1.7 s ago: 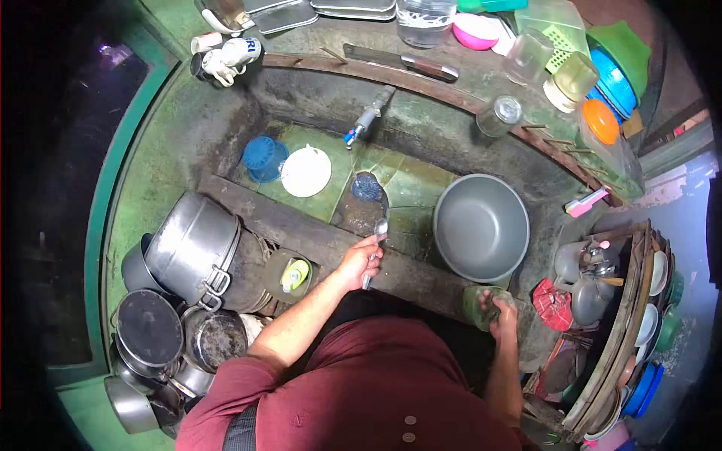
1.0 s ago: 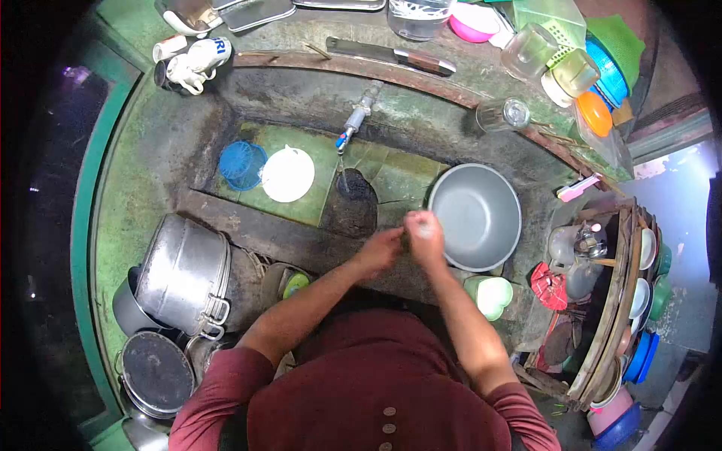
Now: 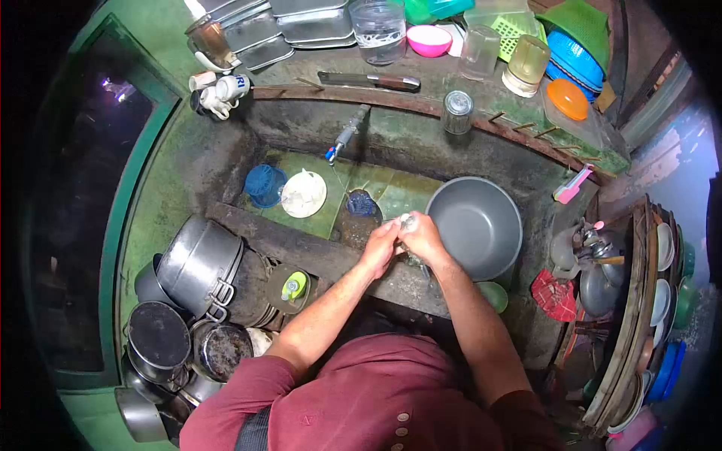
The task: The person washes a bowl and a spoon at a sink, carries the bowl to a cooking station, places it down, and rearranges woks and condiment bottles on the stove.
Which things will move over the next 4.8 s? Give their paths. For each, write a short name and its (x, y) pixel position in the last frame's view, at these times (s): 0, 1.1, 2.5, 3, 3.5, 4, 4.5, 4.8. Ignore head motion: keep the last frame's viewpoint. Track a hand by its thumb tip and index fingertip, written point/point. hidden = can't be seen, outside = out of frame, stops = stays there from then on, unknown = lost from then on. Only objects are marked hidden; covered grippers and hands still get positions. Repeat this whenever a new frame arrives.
metal spoon: hidden (343, 196) hidden (354, 183) (341, 199) (344, 187) (465, 213) (581, 245)
light green plastic bowl: (492, 297) (478, 302) (479, 304) (476, 303) (479, 302) stops
dark green scouring pad: (406, 224) (486, 302) hidden hidden hidden hidden hidden hidden
left hand: (396, 220)/(403, 214) (346, 163)/(351, 159) (334, 153)/(337, 151) (340, 154)/(345, 153) (343, 160)/(351, 169) (325, 157)/(332, 156) (376, 212)/(376, 214) (568, 234)/(577, 232)
right hand: (403, 226)/(403, 220) (483, 289)/(484, 291) (490, 279)/(496, 277) (489, 276)/(491, 279) (491, 282)/(492, 285) (474, 291)/(481, 289) (473, 299)/(479, 291) (474, 299)/(479, 292)

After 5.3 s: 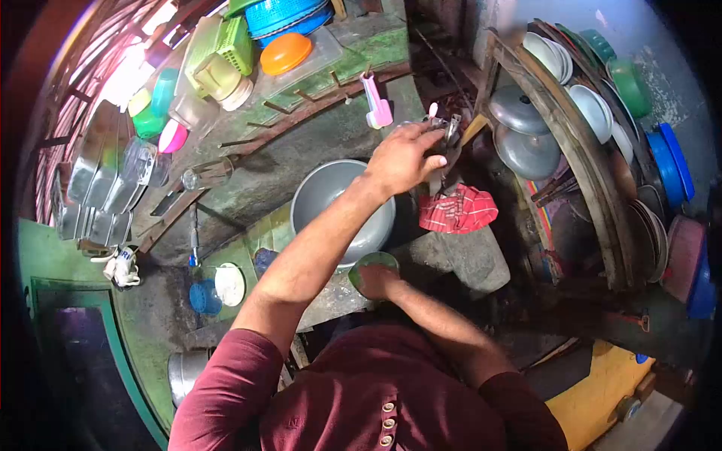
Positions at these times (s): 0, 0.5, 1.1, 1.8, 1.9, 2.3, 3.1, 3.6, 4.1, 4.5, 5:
light green plastic bowl: (373, 273) (384, 271) (367, 276) (373, 277) (378, 277) (370, 275) (379, 270) (376, 274) (380, 274) (410, 325) (480, 419)
gray plastic basin: (341, 212) (341, 212) (343, 212) (256, 258) (251, 258) stops
left hand: (436, 156)/(435, 133) (258, 280)/(263, 281) (306, 246)/(297, 243) (232, 284)/(230, 279) (228, 283)/(219, 277) (201, 266)/(202, 262) (195, 260)/(190, 253) (193, 262)/(191, 256) (191, 256)/(192, 252) (209, 240)/(205, 230) (480, 377)/(486, 374)
right hand: (362, 281)/(364, 272) (376, 281)/(377, 279) (362, 281)/(366, 266) (369, 262)/(378, 256) (371, 259)/(380, 256) (359, 270)/(370, 265) (361, 288)/(367, 281) (355, 290)/(363, 280) (360, 290)/(366, 287) (391, 339)/(393, 338) (460, 417)/(463, 415)

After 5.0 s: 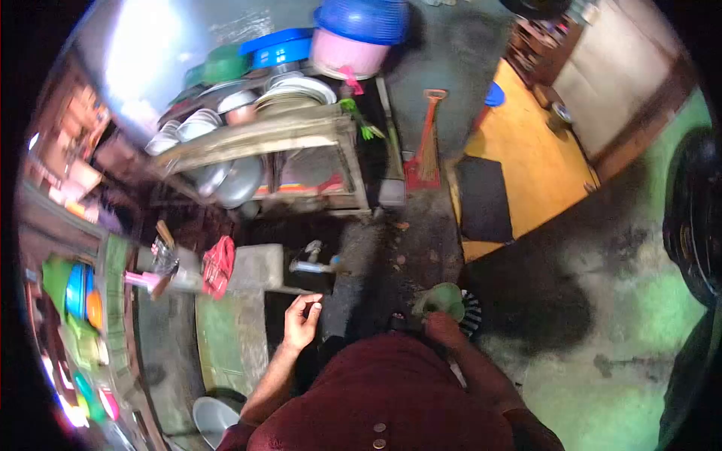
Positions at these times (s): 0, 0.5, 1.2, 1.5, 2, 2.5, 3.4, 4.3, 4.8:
light green plastic bowl: (441, 302) (492, 264) (542, 189) (553, 209) (568, 187) (583, 174) (549, 79) (446, 13) (383, 10)
left hand: (318, 302)/(318, 295) (381, 211)/(383, 210) (513, 98)/(513, 101) (490, 111)/(486, 114) (538, 99)/(534, 101) (517, 93)/(516, 95) (482, 42)/(483, 46) (436, 26)/(436, 30) (375, 17)/(374, 20)
right hand: (426, 324)/(429, 320) (479, 276)/(483, 279) (531, 182)/(534, 188) (544, 201)/(545, 207) (561, 177)/(562, 184) (573, 164)/(573, 170) (543, 79)/(546, 81) (449, 16)/(449, 17) (391, 11)/(389, 13)

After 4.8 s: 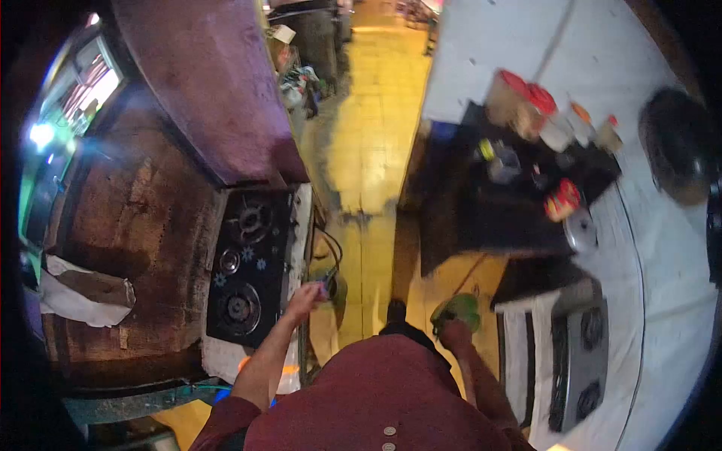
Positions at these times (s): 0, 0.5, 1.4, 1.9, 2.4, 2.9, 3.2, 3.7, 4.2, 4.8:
light green plastic bowl: (457, 313) (387, 149) (422, 101) (413, 65) (423, 64) (426, 31) (420, 23) (426, 7) (440, 8) hidden
left hand: (317, 283)/(323, 284) (296, 252)/(302, 254) (302, 124)/(308, 127) (331, 57)/(333, 57) (356, 30)/(356, 35) (355, 43)/(356, 46) (365, 16)/(365, 18) (364, 21)/(365, 23) (350, 5)/(350, 7) (333, 10)/(333, 11)
right hand: (442, 335)/(444, 328) (385, 165)/(387, 166) (412, 104)/(416, 107) (405, 64)/(410, 68) (411, 63)/(415, 67) (419, 32)/(423, 33) (414, 23)/(418, 25) (422, 8)/(424, 9) (438, 8)/(440, 8) (397, 14)/(397, 15)

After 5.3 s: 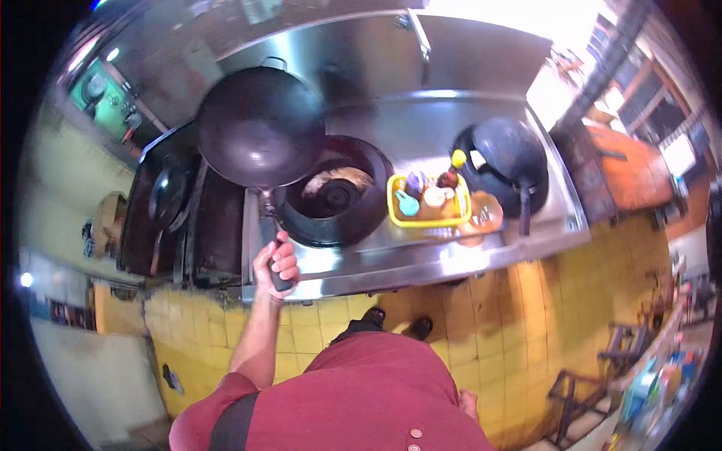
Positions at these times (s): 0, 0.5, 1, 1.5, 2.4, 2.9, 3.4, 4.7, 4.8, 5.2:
black wok with loop handle: (261, 127) (317, 179) (328, 175) stops
dark steel wok: (509, 148) (509, 148) (509, 148) (509, 148) (512, 140) (541, 101) (538, 154) (512, 153) stops
left hand: (272, 240)/(278, 237) (324, 253)/(329, 252) (326, 253)/(334, 250) (434, 227)/(431, 232) (537, 199)/(532, 197) (591, 158)/(591, 158) (577, 198)/(577, 198) (540, 255)/(536, 257) (536, 268)/(532, 272) (501, 371)/(500, 370)
right hand: (462, 386)/(461, 387) (521, 345)/(520, 345) (504, 346)/(502, 347) (536, 329)/(534, 330) (561, 339)/(559, 340) (583, 286)/(580, 289) (604, 280)/(602, 282) (589, 275)/(587, 277) (588, 269)/(585, 270) (570, 270)/(570, 274)

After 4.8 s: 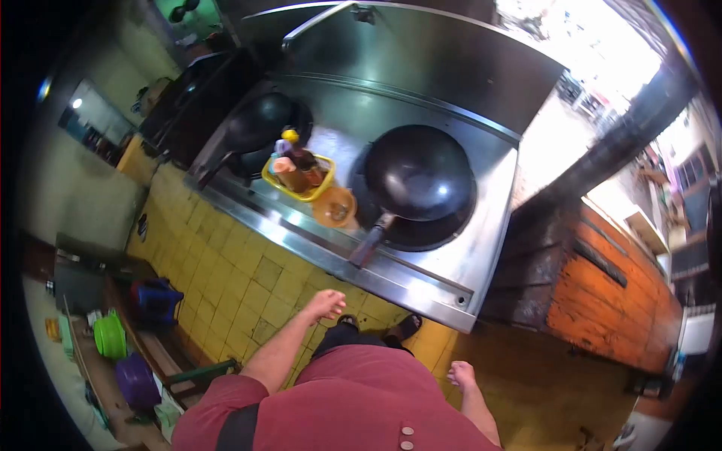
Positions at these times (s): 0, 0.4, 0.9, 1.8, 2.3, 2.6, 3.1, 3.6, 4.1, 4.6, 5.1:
light green plastic bowl: hidden (162, 413) (162, 413) (162, 413) (162, 413) (162, 413) (162, 413) (162, 413) (162, 413) (162, 413) (180, 420)
left hand: (341, 293)/(343, 296) (272, 356)/(277, 357) (228, 347)/(232, 347) (203, 230)/(207, 230) (231, 223)/(235, 219) (227, 217)/(230, 213) (220, 209)/(224, 206) (229, 219)/(227, 217) (198, 241)/(203, 248) (206, 242)/(203, 248) (182, 252)/(185, 254)
right hand: (452, 364)/(450, 363) (422, 345)/(421, 349) (286, 287)/(288, 283) (280, 243)/(283, 250) (245, 265)/(247, 271) (233, 265)/(236, 271) (216, 313)/(215, 316) (228, 337)/(231, 342) (204, 363)/(200, 364) (168, 379)/(170, 380) (183, 419)/(185, 424)

